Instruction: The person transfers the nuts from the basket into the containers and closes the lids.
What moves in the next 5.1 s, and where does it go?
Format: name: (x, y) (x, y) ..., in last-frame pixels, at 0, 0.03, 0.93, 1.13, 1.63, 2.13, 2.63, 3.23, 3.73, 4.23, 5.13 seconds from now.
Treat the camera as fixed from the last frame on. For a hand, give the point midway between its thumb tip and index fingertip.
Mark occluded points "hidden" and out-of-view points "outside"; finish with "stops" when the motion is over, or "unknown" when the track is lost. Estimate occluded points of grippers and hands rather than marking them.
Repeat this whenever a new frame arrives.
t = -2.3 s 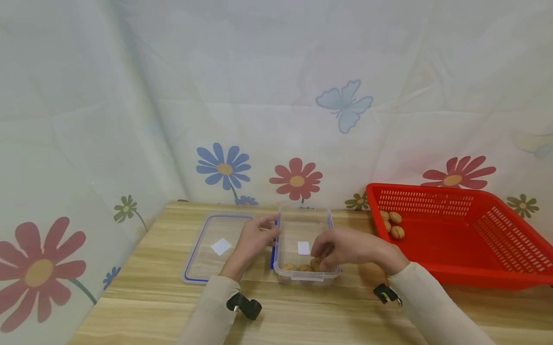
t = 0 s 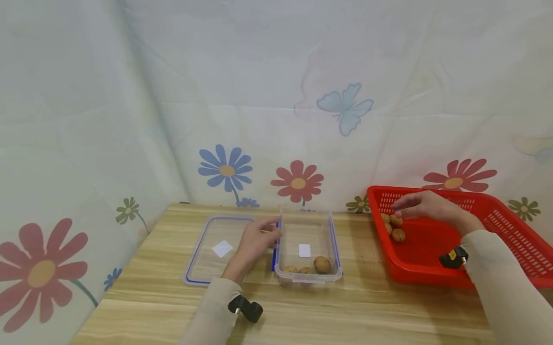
round tan walnut: (398, 235) (398, 235) (398, 234) (399, 234) (399, 232) (399, 225) (395, 208) (378, 200) (359, 209) (332, 222) (295, 251)
right hand: (386, 211) (387, 212) (386, 229) (386, 231) (386, 230) (387, 222) (385, 206) (370, 200) (351, 208) (325, 221) (287, 248)

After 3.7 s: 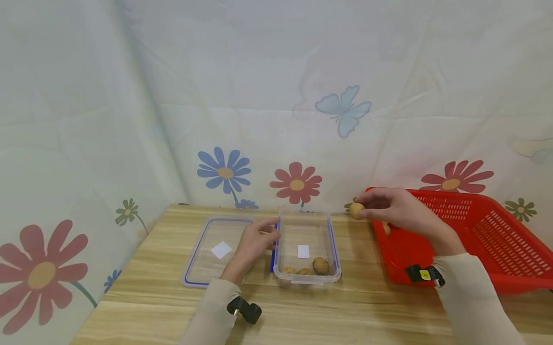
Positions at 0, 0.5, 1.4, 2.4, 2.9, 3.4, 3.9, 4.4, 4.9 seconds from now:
round tan walnut: (357, 210) (330, 224) (294, 252) (289, 257) stops
right hand: (348, 209) (323, 222) (285, 249) (282, 255) (283, 253) (289, 239) (322, 211) (359, 184) (375, 181)

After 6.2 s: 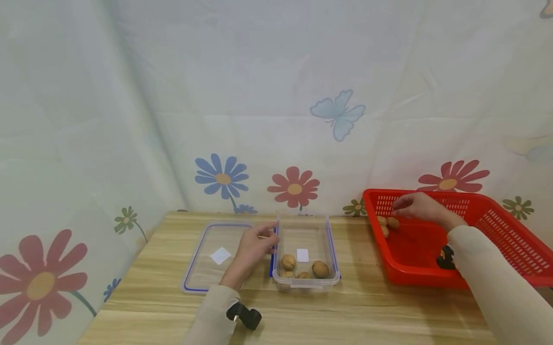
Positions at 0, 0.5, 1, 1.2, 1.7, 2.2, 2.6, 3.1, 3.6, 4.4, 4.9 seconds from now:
small oval tan walnut: (393, 222) (393, 222) (393, 227) (393, 228) (392, 217) (391, 199) (385, 191) (370, 196) (355, 207) (328, 231) (310, 242)
right hand: (383, 211) (382, 217) (382, 228) (382, 228) (381, 215) (380, 198) (374, 191) (362, 195) (348, 208) (320, 230) (303, 244)

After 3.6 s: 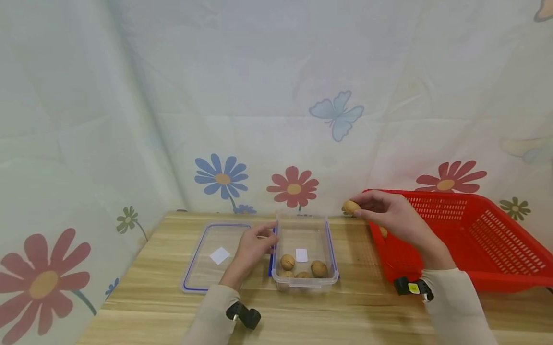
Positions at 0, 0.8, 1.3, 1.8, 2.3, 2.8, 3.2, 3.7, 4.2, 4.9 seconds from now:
small oval tan walnut: (351, 207) (324, 230) (307, 242) (302, 256) (301, 262) (302, 264) (302, 265) (319, 252) stops
right hand: (345, 207) (318, 230) (302, 244) (296, 255) (295, 261) (295, 261) (294, 258) (299, 250) (322, 226) (355, 189)

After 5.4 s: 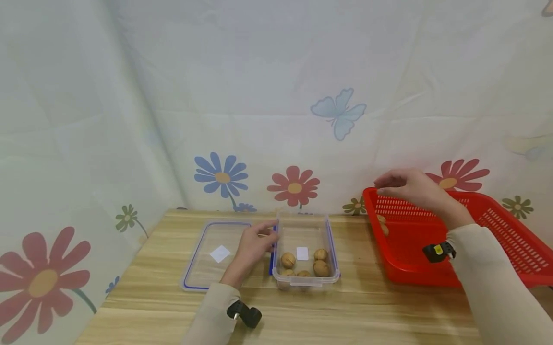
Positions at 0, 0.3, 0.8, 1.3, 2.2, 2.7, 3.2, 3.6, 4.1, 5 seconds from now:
round brown walnut: (385, 229) (385, 229) (385, 229) (385, 231) (385, 218) (386, 201) (370, 197) (349, 211) (322, 230) (303, 254)
right hand: (368, 189) (372, 199) (374, 217) (372, 228) (375, 217) (377, 200) (363, 196) (342, 210) (318, 228) (297, 250)

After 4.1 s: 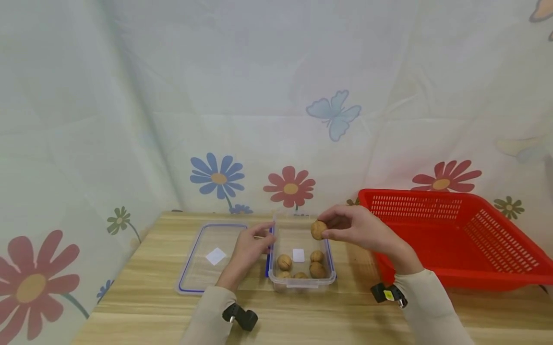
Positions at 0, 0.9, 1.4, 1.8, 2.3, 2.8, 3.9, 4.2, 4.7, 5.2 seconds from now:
round brown walnut: (319, 230) (299, 255) (297, 261) stops
right hand: (314, 228) (294, 251) (291, 259) (291, 260) (290, 258) (297, 244) (353, 198) (362, 193) (370, 202) (368, 213)

